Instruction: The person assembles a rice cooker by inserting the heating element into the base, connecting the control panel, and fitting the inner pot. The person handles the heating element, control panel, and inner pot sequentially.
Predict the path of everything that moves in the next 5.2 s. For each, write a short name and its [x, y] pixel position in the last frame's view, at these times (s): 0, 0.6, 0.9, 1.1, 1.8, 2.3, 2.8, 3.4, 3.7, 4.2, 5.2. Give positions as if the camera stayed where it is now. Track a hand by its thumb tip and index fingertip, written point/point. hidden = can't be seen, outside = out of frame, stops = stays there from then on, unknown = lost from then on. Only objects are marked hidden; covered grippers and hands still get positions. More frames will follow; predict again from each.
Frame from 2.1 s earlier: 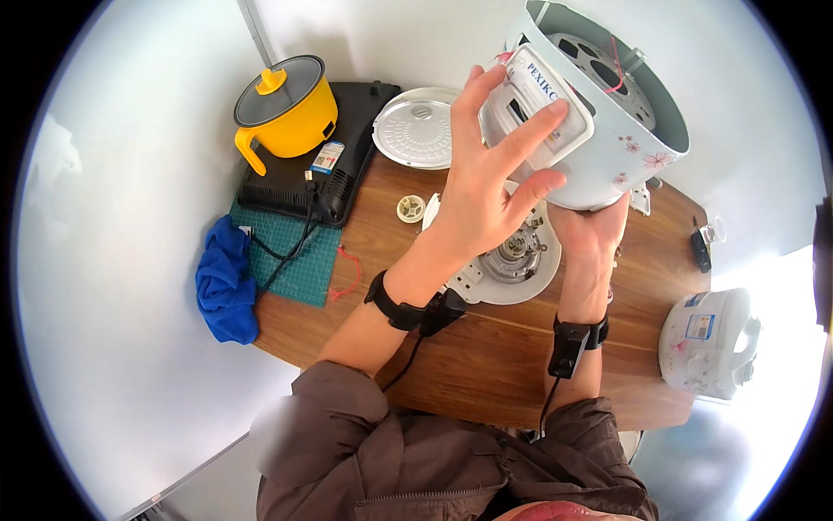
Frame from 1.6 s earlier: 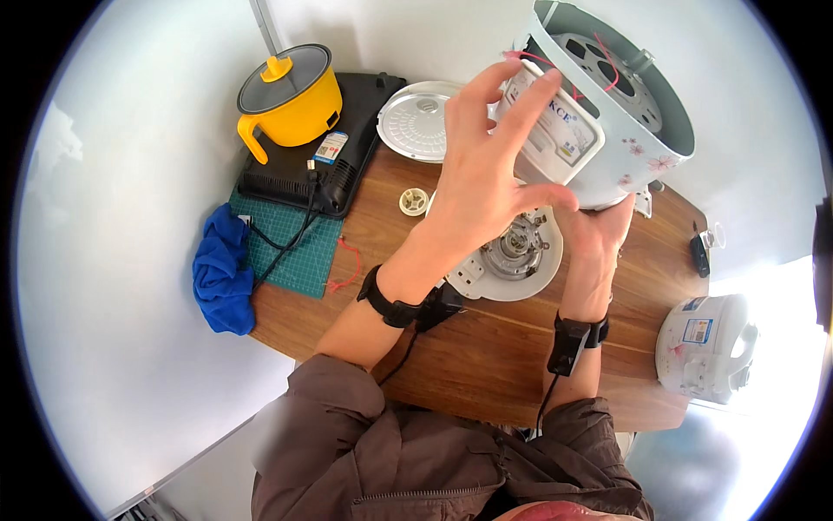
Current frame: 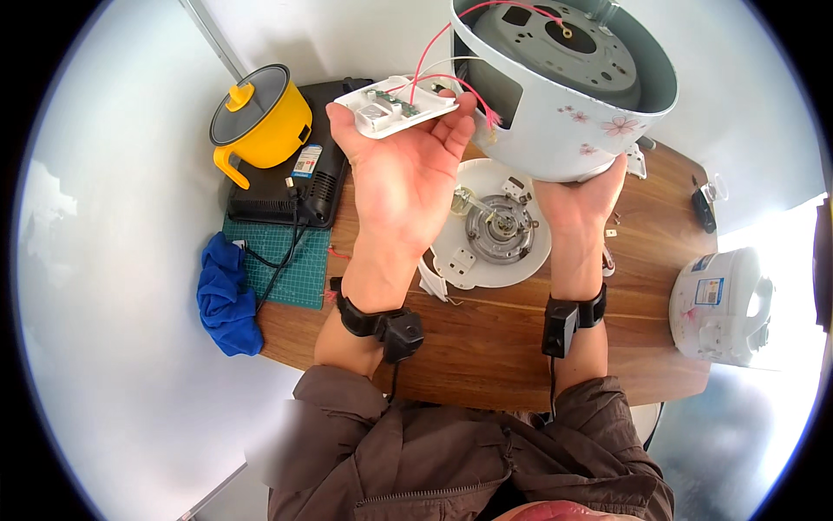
floral rice cooker housing: [564, 85] [554, 84] [551, 82] [555, 82] [553, 79] [562, 93] [572, 100] [592, 93] [600, 97] [584, 101] [583, 116]
white control panel with wires: [396, 106] [387, 114] [404, 113] [420, 115] [414, 105] [417, 110] [431, 111] [423, 110] [426, 111] [443, 114] [451, 119]
left hand: [331, 98]/[424, 78] [317, 115]/[413, 76] [325, 104]/[425, 82] [357, 85]/[434, 85] [353, 85]/[446, 67] [351, 87]/[430, 65] [355, 85]/[443, 63] [353, 79]/[419, 48] [361, 77]/[424, 49] [368, 90]/[451, 73] [378, 92]/[449, 70]
right hand: [621, 136]/[593, 99] [615, 140]/[586, 103] [612, 139]/[585, 103] [620, 140]/[594, 103] [660, 148]/[632, 100] [660, 156]/[641, 109] [665, 162]/[641, 105] [667, 141]/[638, 94] [668, 140]/[640, 94] [666, 140]/[636, 92] [657, 135]/[628, 90]

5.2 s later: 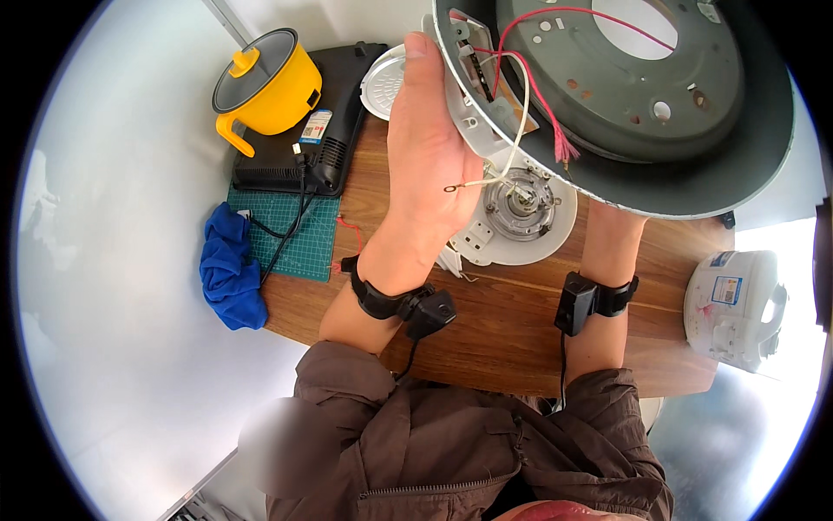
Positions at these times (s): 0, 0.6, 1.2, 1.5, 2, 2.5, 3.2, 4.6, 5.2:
floral rice cooker housing: [614, 91] [606, 88] [558, 72] [547, 69] [537, 69] [529, 74] [562, 66] [525, 87] [577, 96]
white control panel with wires: [476, 81] [470, 81] [427, 88] [425, 89] [418, 85] [384, 100] [479, 72] [448, 85] [520, 94]
left hand: [394, 46]/[474, 28] [390, 44]/[483, 23] [364, 57]/[420, 19] [358, 57]/[392, 10] [342, 48]/[387, 4] [285, 102]/[361, 25] [556, 116]/outside [387, 53]/[401, 56] [555, 101]/[509, 47]
right hand: [691, 120]/[663, 70] [695, 123]/[669, 74] [665, 118]/[635, 73] [660, 115]/[629, 70] [642, 110]/[608, 69] [643, 129]/[607, 77] [632, 99]/[598, 66] [634, 89]/[592, 64] [675, 108]/[645, 78]

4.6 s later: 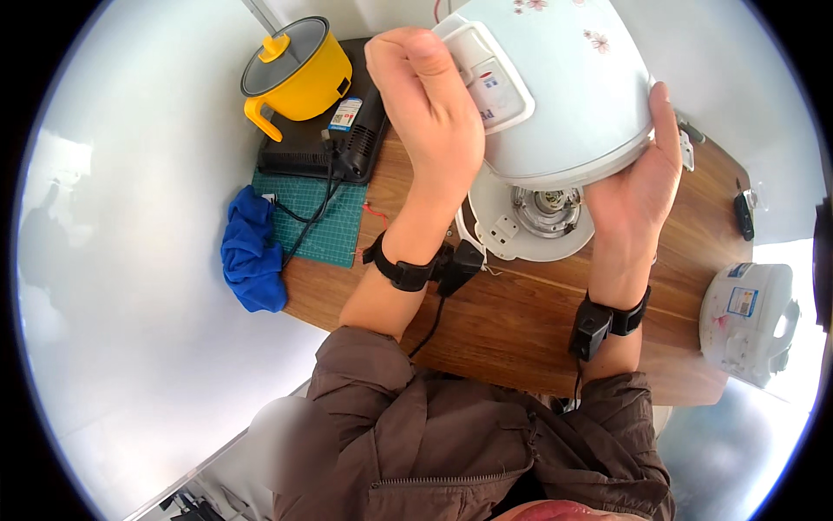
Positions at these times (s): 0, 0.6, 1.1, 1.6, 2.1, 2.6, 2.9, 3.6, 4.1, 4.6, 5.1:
floral rice cooker housing: [557, 85] [607, 97] [605, 100] [584, 105] [582, 109] [611, 113] [607, 112] [614, 119] [602, 104] [624, 110] [633, 105]
white control panel with wires: [484, 78] [556, 91] [528, 86] [500, 93] [498, 94] [559, 78] [579, 89] [597, 93] [563, 84] [574, 121] [598, 107]
left hand: [426, 43]/[437, 47] [588, 99]/[545, 44] [484, 46]/[482, 40] [448, 47]/[445, 45] [466, 62]/[441, 43] [510, 53]/[529, 11] [518, 61]/[550, 14] [554, 75]/[552, 7] [509, 50]/[512, 24] [526, 109]/[529, 73] [561, 91]/[546, 70]
right hand: [662, 93]/[622, 66] [701, 114]/[673, 83] [712, 116]/[680, 82] [704, 114]/[670, 80] [707, 125]/[677, 90] [713, 119]/[680, 87] [707, 116]/[671, 84] [711, 119]/[679, 89] [703, 109]/[677, 83] [731, 123]/[697, 81] [739, 129]/[709, 92]

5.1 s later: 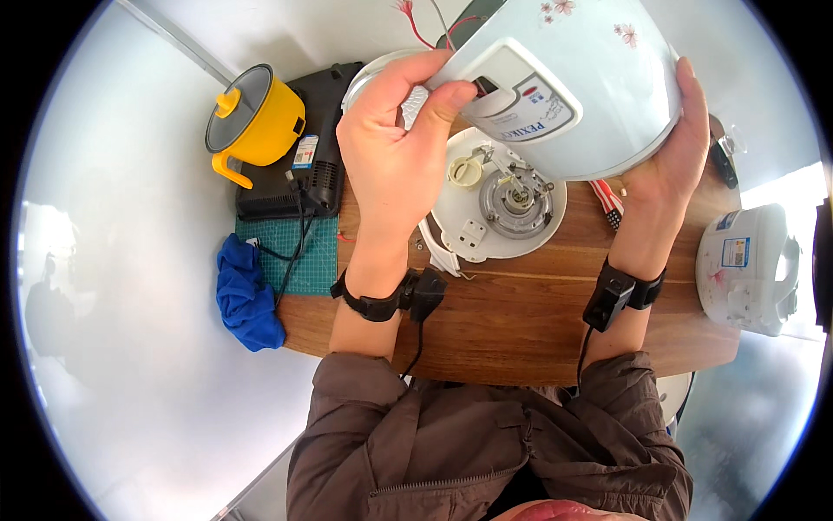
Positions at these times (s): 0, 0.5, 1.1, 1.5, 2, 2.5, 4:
floral rice cooker housing: [568, 81] [553, 81] [559, 70] [557, 67] [602, 43] [622, 72] [641, 101]
white control panel with wires: [517, 94] [508, 90] [519, 77] [535, 84] [527, 100] [518, 110] [550, 116]
left hand: [474, 89]/[458, 73] [470, 83]/[445, 62] [499, 97]/[430, 23] [504, 113]/[436, 33] [527, 124]/[482, 64] [467, 130]/[490, 77] [574, 193]/[490, 42]
right hand: [684, 74]/[645, 44] [678, 73]/[633, 37] [692, 84]/[653, 41] [698, 91]/[658, 43] [745, 142]/[693, 68] [704, 196]/[659, 136] [702, 175]/[668, 130]

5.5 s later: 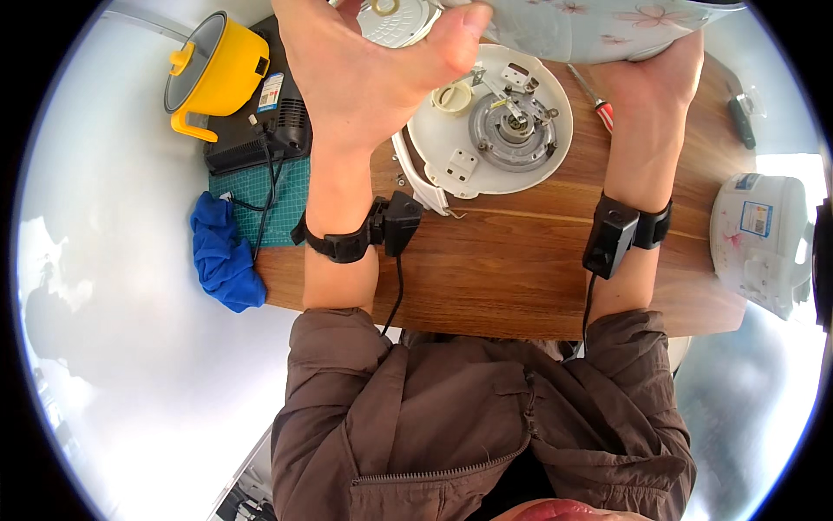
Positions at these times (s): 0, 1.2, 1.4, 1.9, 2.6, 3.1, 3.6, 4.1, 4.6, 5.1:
floral rice cooker housing: [599, 23] [583, 1] [579, 3] [608, 28] [590, 28] [569, 35] [541, 29] [559, 6] outside outside
white control panel with wires: hidden outside outside [473, 15] [466, 25] [456, 32] [439, 27] [446, 6] outside outside
left hand: [483, 21]/outside [528, 57]/outside [534, 75]/outside [538, 79]/outside [527, 63]/outside [482, 15]/outside [433, 9]/outside [560, 116]/outside [544, 69]/outside [480, 28]/outside
right hand: outside [698, 15]/outside [706, 78]/[667, 31] [707, 109]/[675, 64] [718, 35]/outside [712, 67]/[677, 22] [679, 121]/[647, 85] [692, 106]/[659, 65] [714, 15]/outside [707, 7]/outside

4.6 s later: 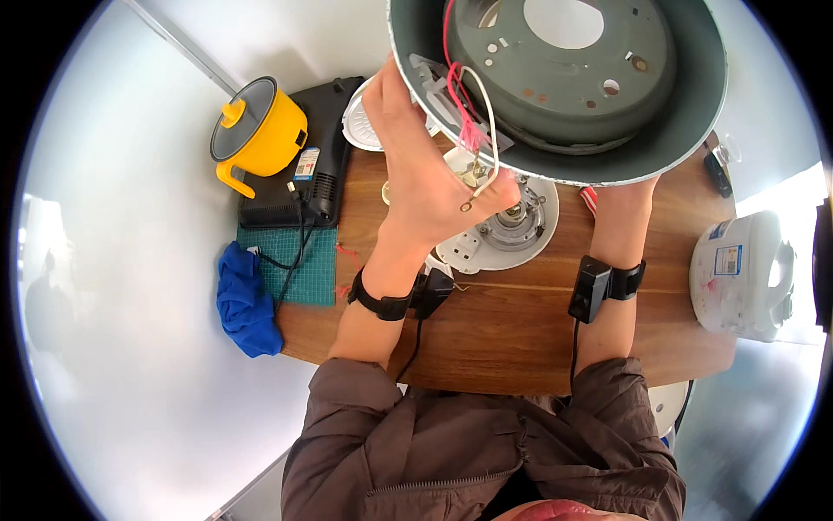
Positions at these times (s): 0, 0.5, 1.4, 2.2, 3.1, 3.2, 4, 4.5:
floral rice cooker housing: [560, 78] [536, 69] [533, 65] [525, 70] [530, 72] [540, 71] [562, 71] [568, 87]
white control panel with wires: [456, 107] [430, 98] [425, 86] [425, 90] [383, 82] [383, 77] [394, 82] [376, 101]
left hand: [527, 174]/[409, 53] [484, 143]/[417, 54] [483, 133]/[385, 49] [476, 134]/[386, 49] [427, 105]/[345, 39] [417, 104]/[347, 38] [324, 83]/[402, 49] [420, 147]/[342, 47]
right hand: [672, 89]/[640, 53] [663, 86]/[624, 47] [641, 87]/[604, 53] [620, 85]/[591, 58] [631, 86]/[602, 56] [630, 87]/[601, 55] [636, 95]/[614, 65] [632, 101]/[610, 76]

